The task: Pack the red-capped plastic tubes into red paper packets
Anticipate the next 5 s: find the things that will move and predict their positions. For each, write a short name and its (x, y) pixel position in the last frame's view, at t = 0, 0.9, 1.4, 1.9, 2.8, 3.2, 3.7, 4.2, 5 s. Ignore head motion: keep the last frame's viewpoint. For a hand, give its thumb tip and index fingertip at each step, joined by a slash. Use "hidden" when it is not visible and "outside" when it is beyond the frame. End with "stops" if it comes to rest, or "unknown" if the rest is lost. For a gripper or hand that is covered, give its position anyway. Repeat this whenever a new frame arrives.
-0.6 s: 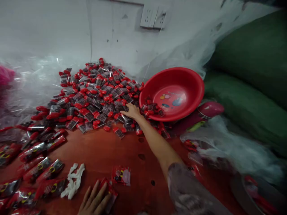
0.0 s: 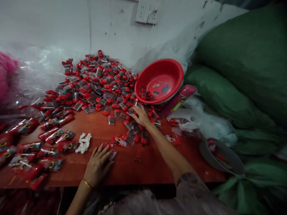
red-capped plastic tube: hidden hidden hidden hidden hidden hidden hidden (122, 132) (128, 138)
handful of red-capped tubes: (137, 128) (148, 128) (148, 124) (150, 124) (152, 124) (150, 124) (152, 131) (150, 128) (152, 130)
left hand: (111, 161)/(113, 151) (112, 162)/(112, 152) (113, 163)/(112, 152) (112, 162)/(112, 151) (114, 152)/(115, 145) (119, 150)/(121, 145) (134, 132)/(130, 120) (130, 133)/(124, 133) (133, 141)/(130, 140)
right hand: (132, 115)/(131, 109) (127, 142)/(125, 136) (135, 120)/(141, 119) (134, 118)/(139, 119) (140, 115)/(139, 116) (138, 124)/(135, 117) (137, 127)/(135, 122) (143, 121)/(143, 120) (135, 130)/(135, 130)

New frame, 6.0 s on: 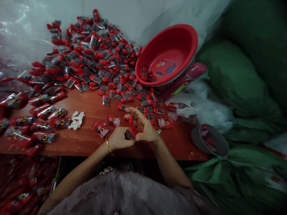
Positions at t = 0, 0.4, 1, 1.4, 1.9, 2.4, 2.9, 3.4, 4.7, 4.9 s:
red-capped plastic tube: (130, 133) (130, 127) (137, 136) (138, 131) (140, 126) (140, 126) (140, 126) (140, 126) (143, 132) (143, 132)
red printed packet: hidden hidden hidden hidden (109, 120) (111, 120) (111, 118) (112, 115) (127, 122) (127, 122)
left hand: (133, 140)/(129, 140) (133, 135)/(130, 133) (136, 142)/(134, 137) (107, 134)/(105, 126) (103, 132)/(104, 125) (112, 116)/(113, 117) (112, 112)/(110, 119) (115, 117)/(113, 119) (125, 119)/(120, 123) (125, 119)/(119, 124)
right hand: (137, 141)/(129, 111) (128, 134)/(129, 118) (136, 135)/(137, 129) (134, 122)/(134, 117) (115, 122)/(113, 121) (117, 120)/(115, 120) (115, 115)/(114, 119) (117, 117)/(116, 121) (142, 136)/(144, 128) (141, 137)/(143, 129)

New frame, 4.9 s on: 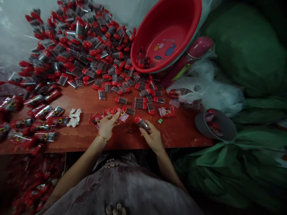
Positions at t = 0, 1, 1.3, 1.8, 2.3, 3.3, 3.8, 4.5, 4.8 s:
red-capped plastic tube: (142, 124) (129, 120) (129, 120) (125, 121) (120, 118) hidden hidden hidden hidden
red printed packet: (121, 115) (120, 115) (119, 114) (114, 113) (109, 114) (54, 113) stops
left hand: (121, 112)/(116, 118) (123, 115)/(122, 117) (126, 119)/(124, 117) (124, 114)/(123, 115) unknown
right hand: (140, 128)/(142, 120) (133, 126)/(133, 113) (131, 124)/(131, 112) (125, 124)/(126, 113) (121, 121)/(122, 122) (113, 115)/(111, 114) (117, 112)/(115, 107) (119, 110)/(116, 114) (129, 112)/(131, 107)

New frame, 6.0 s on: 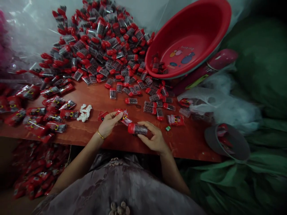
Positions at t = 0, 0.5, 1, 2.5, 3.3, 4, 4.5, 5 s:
red-capped plastic tube: (138, 129) (137, 131) (137, 128) (119, 120) hidden hidden hidden hidden
red printed packet: (124, 118) (123, 120) (126, 121) (118, 114) (71, 106) stops
red printed packet: hidden hidden hidden hidden (119, 114) (119, 112) (121, 115) (126, 106)
left hand: (124, 114)/(125, 115) (123, 115)/(125, 116) (127, 116)/(127, 118) (125, 118)/(124, 122) (109, 114)/(109, 111) (119, 112)/(118, 111) (121, 110)/(115, 116) (116, 107)/(110, 99)
right hand: (139, 134)/(137, 125) (139, 135)/(136, 126) (138, 134)/(137, 124) (121, 121)/(127, 124) (122, 115)/(121, 112) (124, 114)/(122, 115) (125, 109)/(122, 108) (132, 105)/(129, 111)

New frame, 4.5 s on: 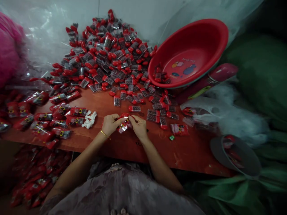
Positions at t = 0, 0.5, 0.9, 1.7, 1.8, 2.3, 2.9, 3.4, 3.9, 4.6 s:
red-capped plastic tube: (135, 109) (135, 109) (135, 109) (141, 124) (141, 124) (145, 127) (145, 125) (150, 125) (147, 122) (141, 121)
red printed packet: (125, 122) (130, 114) (123, 118) (128, 113) (131, 113) (134, 116) (136, 113) (143, 114) (137, 111) (139, 113)
left hand: (125, 118)/(119, 124) (120, 115)/(115, 107) (124, 116)/(124, 117) (128, 109)/(128, 110) (130, 110)/(130, 112) (134, 110)/(133, 113) (142, 120)/(139, 119) (146, 120)/(144, 125) (146, 119)/(144, 119) (149, 122)/(148, 122)
right hand: (129, 117)/(126, 116) (136, 114)/(133, 119) (131, 115)/(125, 120) (138, 126)/(139, 120) (138, 127)/(139, 122) (141, 130)/(142, 124) (141, 127)/(143, 122) (147, 127)/(149, 122) (148, 124)/(145, 121) (146, 126)/(142, 127)

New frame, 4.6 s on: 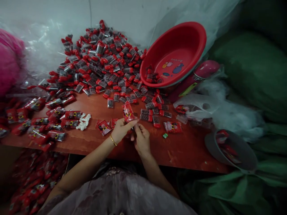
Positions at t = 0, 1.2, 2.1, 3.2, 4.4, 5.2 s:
red printed packet: (128, 112) (126, 113) (104, 107) hidden hidden hidden
red printed packet: hidden hidden (130, 128) (133, 130) (130, 129) (142, 133)
group of filled red packets: (52, 124) (52, 124) (52, 124) (50, 126) (40, 128) (40, 128)
left hand: (136, 120)/(137, 121) (132, 115)/(136, 119) (108, 107)/(111, 109) (86, 123)/(88, 116) (99, 130)/(100, 123) (142, 139)/(139, 137)
right hand: (135, 125)/(132, 126) (128, 119)/(134, 123) (125, 129)/(126, 126) (138, 124)/(132, 125) (136, 123)/(129, 122) (141, 138)/(139, 142)

